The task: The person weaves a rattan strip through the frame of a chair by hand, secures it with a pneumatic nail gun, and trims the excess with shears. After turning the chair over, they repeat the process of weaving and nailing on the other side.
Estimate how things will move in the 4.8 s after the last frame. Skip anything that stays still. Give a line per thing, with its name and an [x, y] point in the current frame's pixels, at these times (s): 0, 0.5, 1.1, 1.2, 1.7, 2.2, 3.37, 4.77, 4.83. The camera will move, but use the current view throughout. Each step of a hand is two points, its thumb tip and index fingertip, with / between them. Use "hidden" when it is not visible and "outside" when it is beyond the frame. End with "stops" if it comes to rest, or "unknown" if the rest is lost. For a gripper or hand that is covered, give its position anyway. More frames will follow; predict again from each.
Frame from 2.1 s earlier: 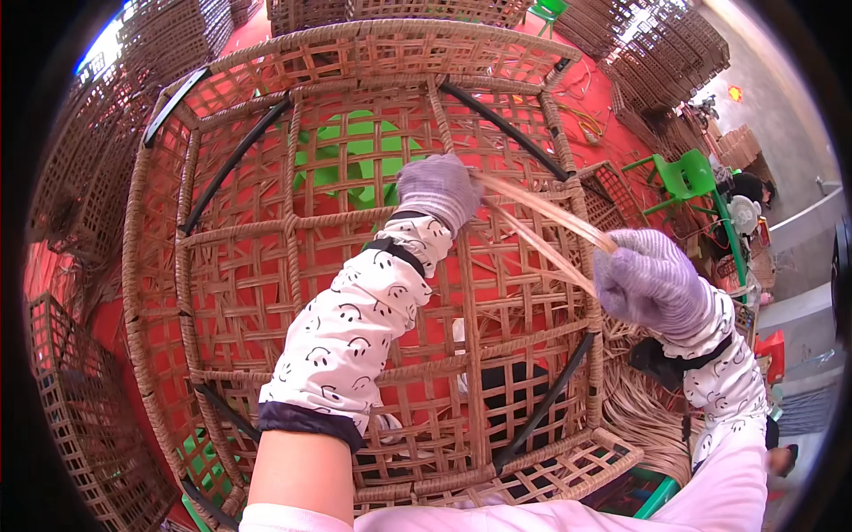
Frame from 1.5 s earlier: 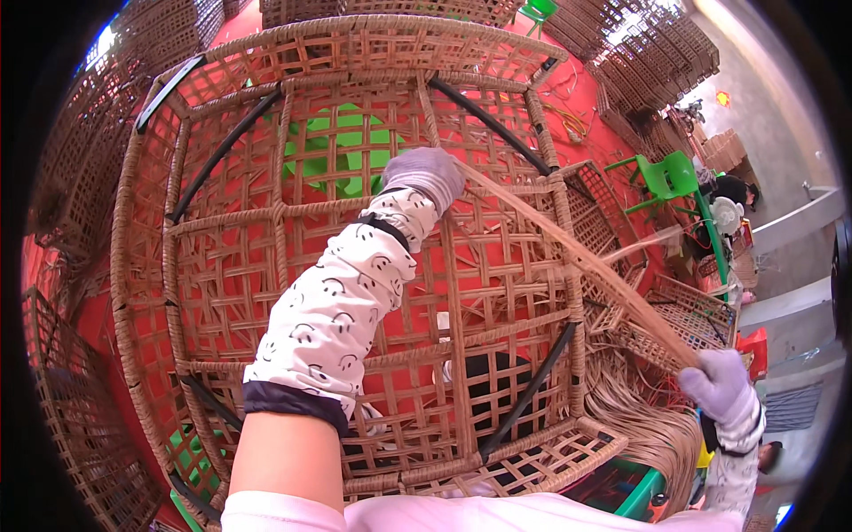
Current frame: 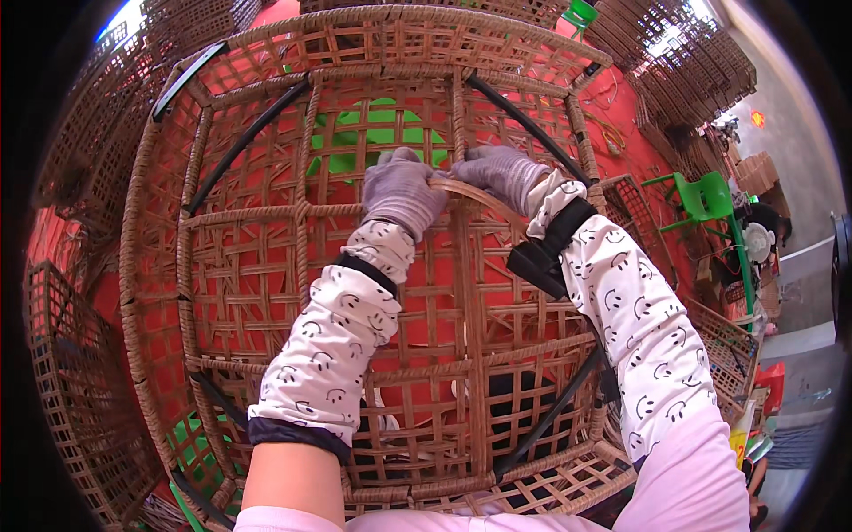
flat tan rattan strip: [490, 202] [500, 189] [651, 327] [665, 369] [649, 398] [518, 372] [513, 344] [451, 166] [454, 162]
left hand: [443, 179]/[431, 180] [452, 182]/[429, 180] [519, 176]/[475, 203] [536, 194]/[488, 206] [494, 214]/[472, 211] [455, 206]/[437, 205] [465, 177]/[444, 155] [379, 152]/[376, 165] [374, 148]/[373, 161]
right hand: [449, 175]/[458, 176] [460, 186]/[460, 181] [720, 469]/[730, 459] [692, 517]/[716, 501] outside [703, 384]/[707, 373] [506, 195]/[527, 192] [443, 189]/[433, 183] [445, 189]/[434, 186]

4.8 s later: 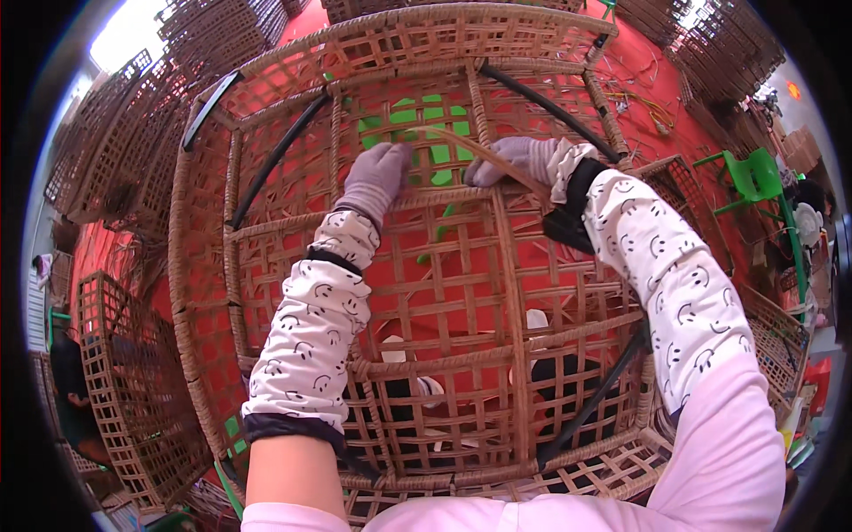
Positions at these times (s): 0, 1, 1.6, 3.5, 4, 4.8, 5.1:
flat tan rattan strip: [486, 156] [629, 343] [560, 250] [657, 323] [567, 212] [569, 199] [568, 194]
left hand: [405, 148]/[407, 160] [520, 297]/[519, 293] [472, 278]/[479, 287] [495, 186]/[491, 210] [454, 192]/[450, 201] [474, 218]/[456, 225] [450, 190]/[436, 195]
right hand: [477, 183]/[467, 181] [787, 426]/[785, 423] [507, 222]/[506, 227] [779, 465]/[779, 467] [509, 230]/[498, 227] [496, 222]/[482, 221] [570, 230]/[577, 225]

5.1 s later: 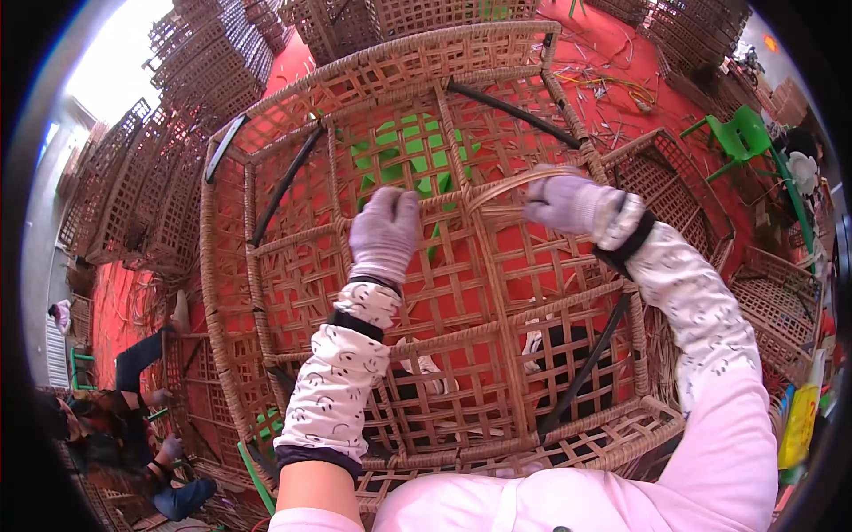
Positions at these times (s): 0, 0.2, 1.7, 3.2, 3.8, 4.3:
flat tan rattan strip: [526, 178] [639, 236] [595, 220] [480, 252] [621, 296] [535, 289]
left hand: [419, 191]/[411, 198] [474, 204]/[462, 196] [479, 217]/[448, 212] [431, 249]/[413, 241] [499, 232]/[472, 237] [440, 232]/[449, 252]
right hand: [532, 209]/[540, 205] [746, 280]/[743, 256] [671, 232]/[682, 230] [461, 232]/[497, 231] [797, 437]/[798, 431] [475, 248]/[478, 242]

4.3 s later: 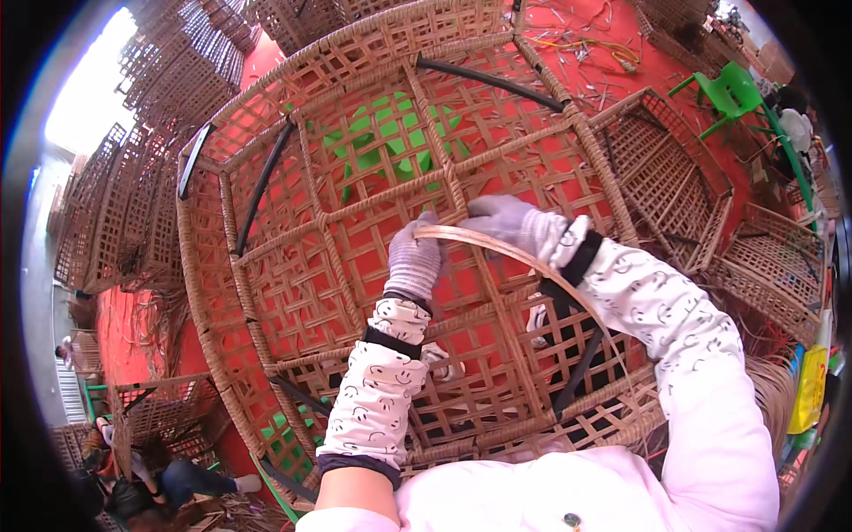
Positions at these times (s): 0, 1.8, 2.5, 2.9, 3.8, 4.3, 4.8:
flat tan rattan strip: [532, 262] [496, 224] [562, 276] [526, 337] [671, 310] [533, 356] [547, 241]
left hand: [427, 213]/[440, 233] [439, 245]/[437, 253] [456, 232]/[459, 243] [434, 237]/[438, 252] [500, 225]/[471, 247] [447, 241]/[455, 252] [444, 251]/[427, 257]
right hand: [465, 226]/[469, 219] [481, 234]/[508, 231] [688, 282]/[683, 272] [461, 245]/[455, 234] unknown

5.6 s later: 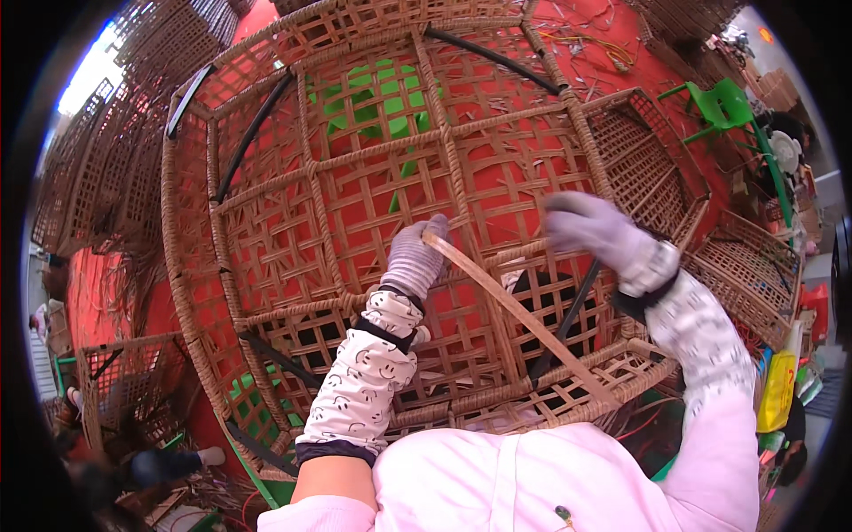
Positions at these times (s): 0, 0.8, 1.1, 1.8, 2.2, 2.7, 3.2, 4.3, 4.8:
flat tan rattan strip: [522, 314] [615, 273] [634, 349] [602, 342] [530, 319] [472, 321] [604, 285] [503, 343] [578, 296]
left hand: [434, 214]/[438, 235] [499, 240]/[459, 226] [528, 274]/[473, 241] [523, 249]/[475, 241] [473, 237]/[467, 238] [440, 243]/[433, 245] [489, 251]/[450, 238] [443, 257]/[425, 267] [480, 256]/[463, 239]
right hand: [554, 225]/[545, 216] [700, 317]/[707, 322] [729, 458]/[728, 457] [661, 463]/[663, 473] [686, 362]/[688, 354] [460, 246]/[451, 237] [640, 326]/[653, 315] [461, 263]/[454, 253] [597, 323]/[619, 306]

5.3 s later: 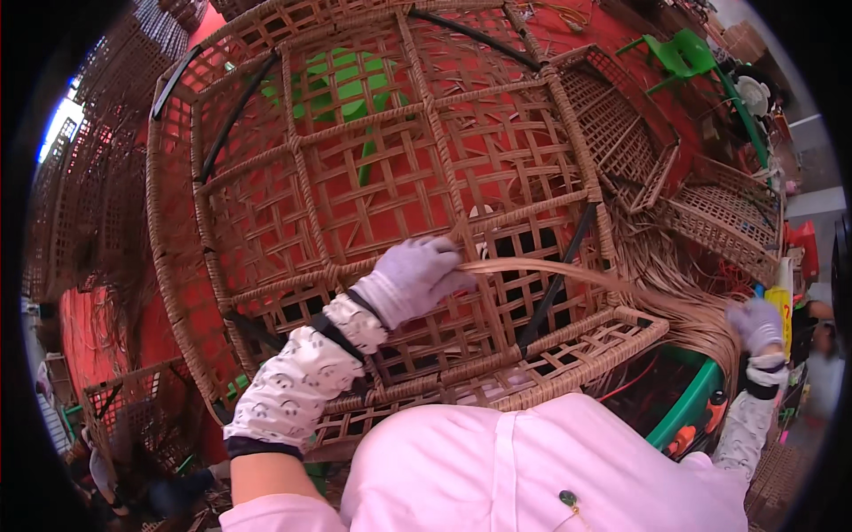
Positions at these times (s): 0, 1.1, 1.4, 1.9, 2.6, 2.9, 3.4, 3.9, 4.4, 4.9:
flat tan rattan strip: [586, 275] [522, 272] [616, 311] [503, 228] [497, 194] [508, 221] [660, 215] [557, 314] [535, 319] [549, 269]
left hand: [468, 281]/[449, 270] [377, 201]/[381, 185] [507, 282]/[503, 269] [477, 293]/[475, 301] [471, 283]/[460, 287] [415, 322]/[435, 300] [512, 273]/[503, 257] [474, 323]/[460, 329] [468, 326]/[456, 326] [436, 305]/[451, 284]
right hand: [736, 312]/[746, 317] [548, 256]/[562, 236] [672, 366]/[687, 372] [494, 208]/[484, 200] [467, 250]/[447, 262] [481, 231]/[473, 233] [670, 339]/[687, 330] [496, 272]/[486, 266] [481, 284]/[468, 286] [514, 251]/[523, 245]

